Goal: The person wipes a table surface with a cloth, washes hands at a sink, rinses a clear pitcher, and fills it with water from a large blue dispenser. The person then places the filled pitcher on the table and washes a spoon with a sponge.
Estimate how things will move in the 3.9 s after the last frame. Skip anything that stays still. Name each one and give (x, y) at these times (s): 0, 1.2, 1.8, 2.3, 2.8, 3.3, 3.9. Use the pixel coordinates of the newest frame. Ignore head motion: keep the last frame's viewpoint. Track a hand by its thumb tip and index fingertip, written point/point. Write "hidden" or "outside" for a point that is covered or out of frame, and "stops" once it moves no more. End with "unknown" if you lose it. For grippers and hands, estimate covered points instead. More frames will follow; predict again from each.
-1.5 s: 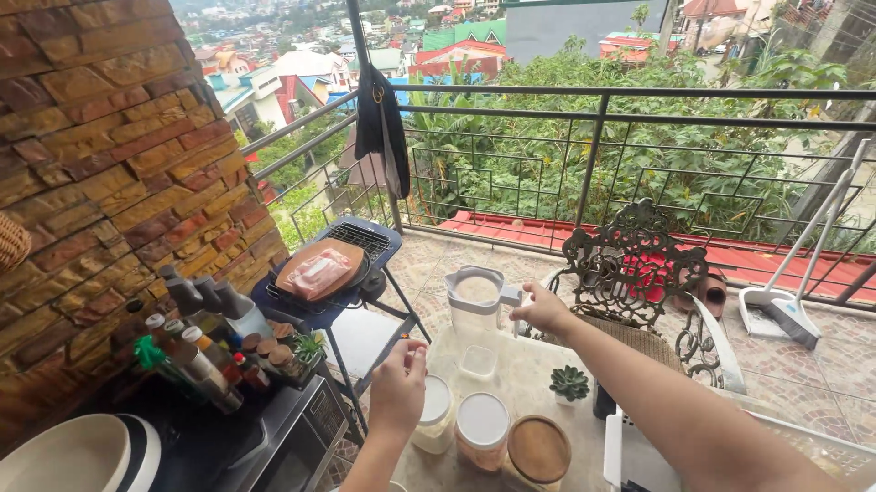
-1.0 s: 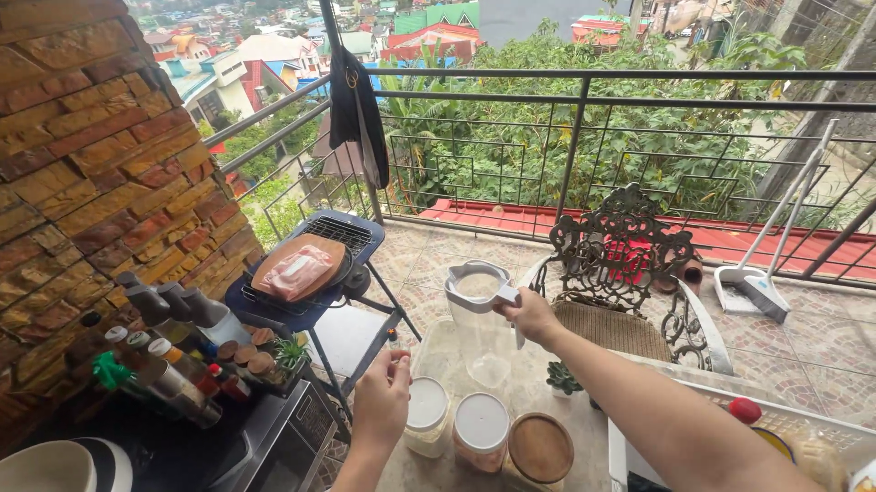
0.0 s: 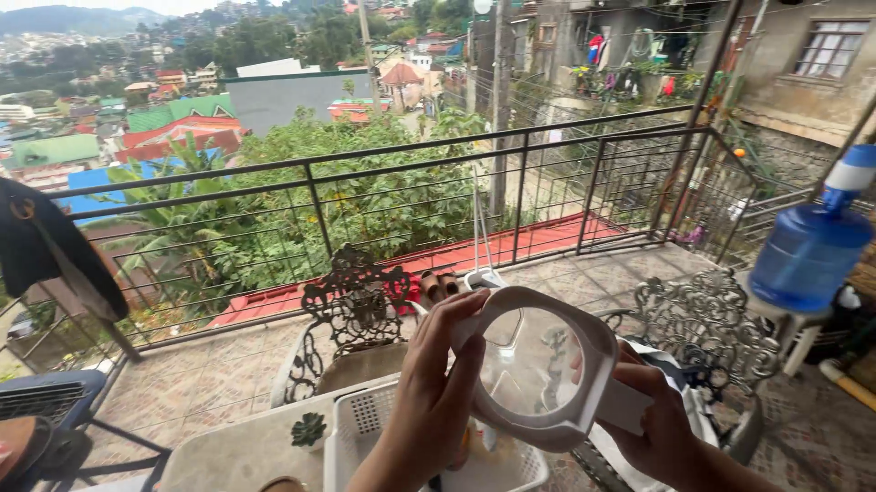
clear pitcher with white rim and handle: (531, 366) outside outside outside outside outside outside
left hand: (475, 343)/(481, 304) outside outside outside outside outside outside
right hand: (583, 409)/(604, 374) outside outside outside outside outside outside

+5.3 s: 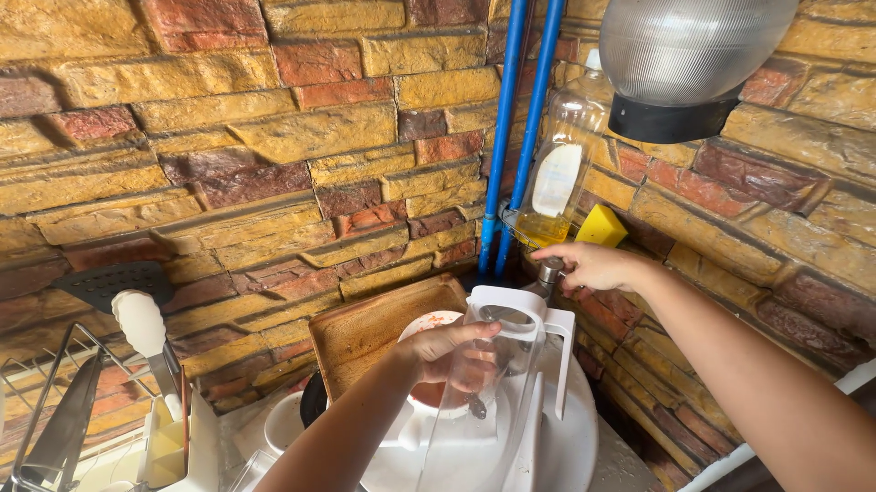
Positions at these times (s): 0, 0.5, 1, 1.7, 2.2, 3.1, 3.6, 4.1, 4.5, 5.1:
clear pitcher with white rim and handle: (486, 396) (485, 397) (487, 395) (497, 393) (480, 404) (503, 401) (487, 404) (498, 403) (468, 413) (326, 414)
left hand: (491, 327)/(492, 331) (487, 323)/(491, 332) (481, 321)/(490, 328) (481, 318)/(496, 325) (460, 316)/(456, 316) (504, 300)/(497, 313) (464, 297)/(471, 324) (460, 313)/(484, 338) (436, 320)/(433, 351) (281, 290)/(298, 308)
right hand: (567, 288)/(535, 256) (567, 278)/(577, 273) (573, 278)/(580, 284) (549, 309)/(545, 326) (520, 301)/(514, 295) (557, 345)/(535, 355) (541, 340)/(540, 351) (574, 305)/(572, 302) (568, 284)/(576, 301) (448, 284)/(440, 240)

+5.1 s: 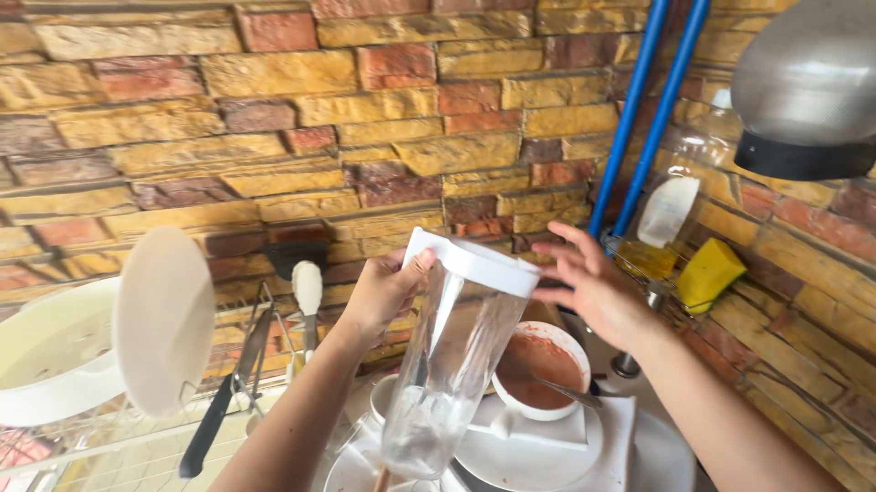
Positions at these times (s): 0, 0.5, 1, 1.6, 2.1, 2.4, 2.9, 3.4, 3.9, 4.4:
clear pitcher with white rim and handle: (452, 355) (481, 358) (478, 345) (474, 353) (470, 341) (474, 350) (469, 356) (470, 361) (443, 388) (434, 389)
left hand: (430, 253)/(435, 271) (436, 251)/(443, 273) (406, 250)/(387, 244) (408, 254)/(389, 246) (410, 258)/(395, 253) (412, 257)/(399, 253) (417, 263)/(404, 263) (420, 274)/(409, 278) (429, 305)/(420, 291) (417, 299)/(423, 297)
right hand: (562, 266)/(551, 235) (506, 298)/(514, 229) (500, 279)/(535, 248) (504, 280)/(513, 268) (507, 279)/(524, 268) (507, 280)/(527, 271) (504, 289)/(528, 278) (505, 288)/(524, 280) (507, 310)/(487, 319) (491, 321)/(440, 337)

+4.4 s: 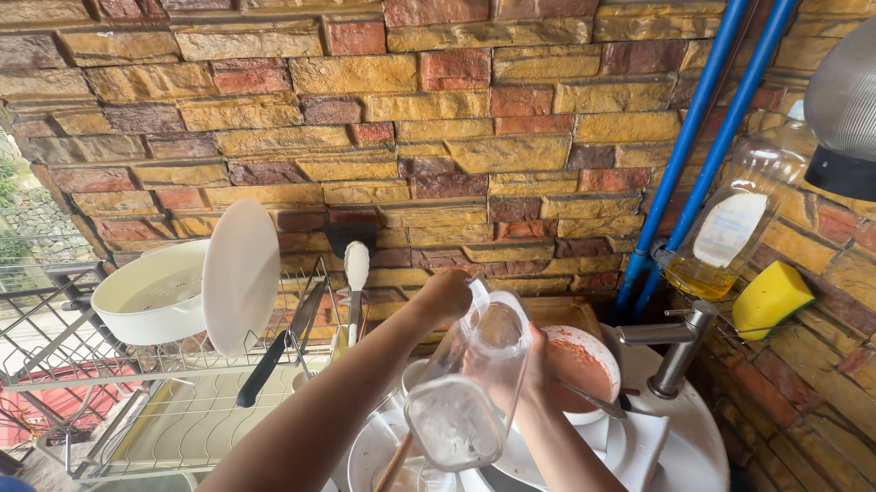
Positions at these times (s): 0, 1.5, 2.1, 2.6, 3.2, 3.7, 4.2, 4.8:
clear pitcher with white rim and handle: (469, 380) outside hidden outside outside outside outside outside
left hand: (463, 293)/(468, 292) outside unknown
right hand: (532, 322)/(480, 331) (163, 474)/(146, 357) outside outside outside outside outside outside

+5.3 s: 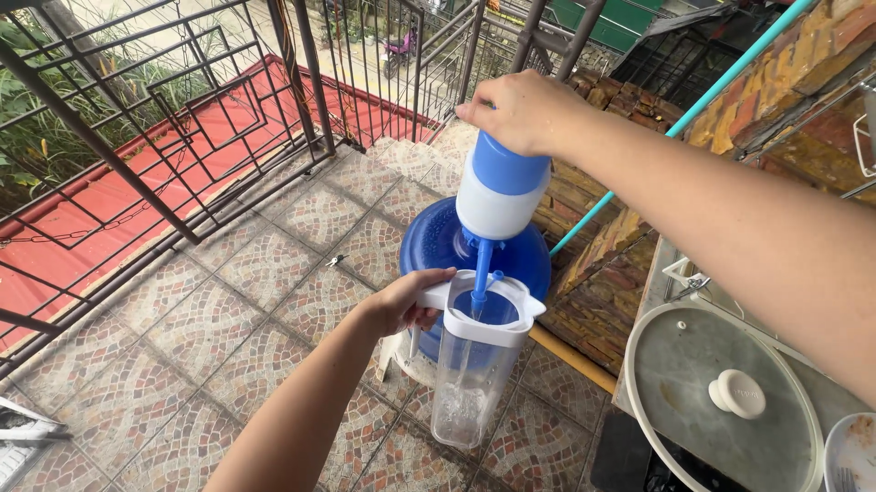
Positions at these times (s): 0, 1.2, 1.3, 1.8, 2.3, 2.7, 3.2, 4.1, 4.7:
clear pitcher with white rim and handle: (476, 359) (478, 345) (478, 349) (477, 345) (470, 341) (469, 341) (473, 343) (487, 341) (486, 343)
blue and white water pump: (504, 178) (503, 189) (500, 194) (502, 180) (493, 199) (497, 182) (503, 194) (517, 199) (513, 196)
left hand: (451, 269)/(443, 303) (448, 271)/(447, 301) (447, 270)/(449, 298) (448, 265)/(446, 295) (443, 260)/(439, 291) (442, 259)/(440, 289) (444, 263)/(444, 293) (459, 258)/(462, 287) (462, 259)/(463, 287)
right hand: (456, 107)/(478, 116) (464, 128)/(468, 141) (457, 137)/(466, 146) (456, 107)/(472, 121) (442, 136)/(460, 144) (445, 112)/(465, 125) (448, 135)/(469, 136) (482, 145)/(479, 142) (484, 130)/(482, 128)

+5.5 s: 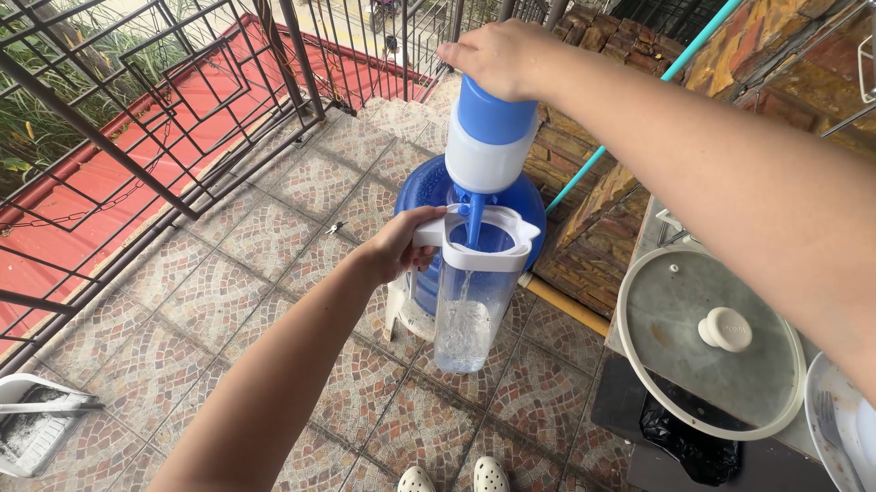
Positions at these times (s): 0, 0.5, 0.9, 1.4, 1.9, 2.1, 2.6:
blue and white water pump: (490, 133) (492, 149) (491, 131) (492, 134) (493, 138) (494, 139) (491, 151)
right hand: (444, 50)/(468, 63) (448, 84)/(459, 79) (450, 42)/(471, 57) unknown

